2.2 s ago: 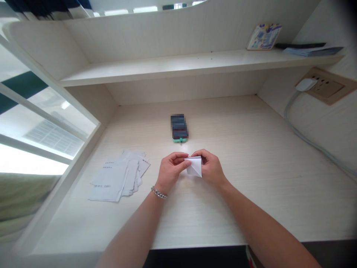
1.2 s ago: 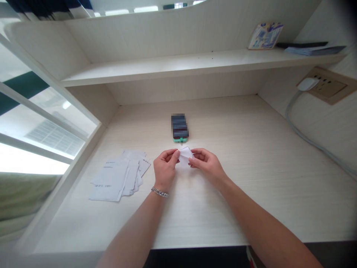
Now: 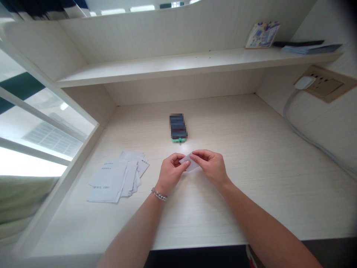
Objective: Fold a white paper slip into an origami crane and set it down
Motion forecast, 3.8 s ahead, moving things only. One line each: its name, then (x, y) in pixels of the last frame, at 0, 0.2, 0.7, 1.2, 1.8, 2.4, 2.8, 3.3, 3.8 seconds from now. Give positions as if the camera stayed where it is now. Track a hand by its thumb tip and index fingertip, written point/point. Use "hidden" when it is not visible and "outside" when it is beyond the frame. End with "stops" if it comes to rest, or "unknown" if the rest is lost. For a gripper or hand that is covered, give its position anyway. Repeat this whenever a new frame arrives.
folded white paper slip: (191, 165) (191, 165) (191, 167) (189, 168) (189, 170) (188, 167) (187, 167) (187, 162) (185, 160)
left hand: (190, 162)/(189, 159) (191, 164)/(191, 158) (190, 161)/(192, 160) (187, 159)/(188, 162) (187, 160)/(188, 163) (188, 162)/(186, 161) (186, 159)/(185, 158) (184, 156)/(183, 155) (181, 155)/(180, 154)
right hand: (192, 156)/(192, 154) (193, 157)/(190, 154) (191, 157)/(190, 154) (190, 159)/(187, 157) (189, 160)/(187, 160) (189, 160)/(188, 160) (188, 162)/(187, 160) (192, 156)/(192, 155) (187, 159)/(190, 164)

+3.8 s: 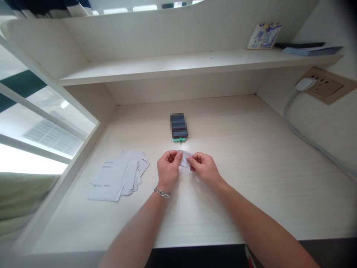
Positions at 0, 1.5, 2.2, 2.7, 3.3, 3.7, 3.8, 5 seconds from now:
left hand: (181, 154)/(180, 154) (181, 154)/(179, 153) (192, 162)/(190, 162) (189, 159)/(187, 163) (184, 155)/(186, 158) (187, 156)/(189, 160) (189, 158)/(189, 162) (192, 160)/(189, 167)
right hand: (188, 158)/(191, 164) (186, 162)/(188, 167) (194, 153)/(195, 155) stops

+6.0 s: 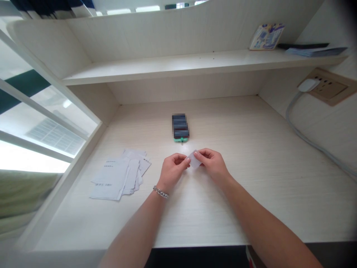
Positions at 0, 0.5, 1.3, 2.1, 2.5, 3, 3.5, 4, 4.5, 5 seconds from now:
folded white paper slip: (194, 160) (190, 170) (190, 168) (192, 168) (193, 170) (194, 171) (202, 163) (190, 157) (190, 163) (191, 164)
right hand: (196, 154)/(194, 155) (192, 163)/(190, 164) (194, 162)/(193, 165) (194, 161)/(192, 162) (194, 160)/(191, 161) (193, 160)/(192, 162) (202, 152)/(202, 155) (197, 153)/(197, 156) (194, 158)/(195, 160) (193, 159)/(192, 161)

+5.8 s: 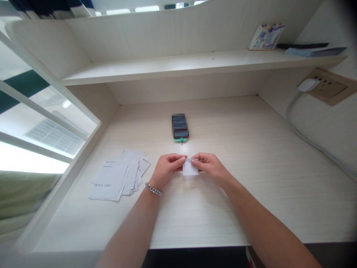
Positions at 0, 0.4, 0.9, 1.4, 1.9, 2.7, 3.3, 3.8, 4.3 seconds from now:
folded white paper slip: (190, 167) (189, 165) (188, 164) (188, 165) (188, 162) (190, 158) (190, 163) stops
left hand: (186, 160)/(187, 158) (186, 158)/(186, 157) (185, 156)/(182, 151) (184, 156)/(179, 152) (180, 152)/(180, 150) (189, 152)/(188, 153) (187, 157)/(187, 156) stops
right hand: (193, 162)/(191, 163) (191, 159)/(189, 160) (192, 158)/(187, 160) (194, 154)/(189, 158) (192, 156)/(190, 159) (193, 155)/(192, 158) (194, 159)/(190, 158) (193, 159)/(189, 155) (193, 159)/(190, 153)

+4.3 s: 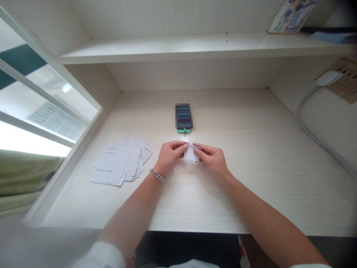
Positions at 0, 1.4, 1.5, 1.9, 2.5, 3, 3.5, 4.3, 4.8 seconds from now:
right hand: (195, 150)/(193, 144) (195, 155)/(191, 148) (196, 155)/(191, 149) (195, 156)/(191, 150) (198, 150)/(193, 151) stops

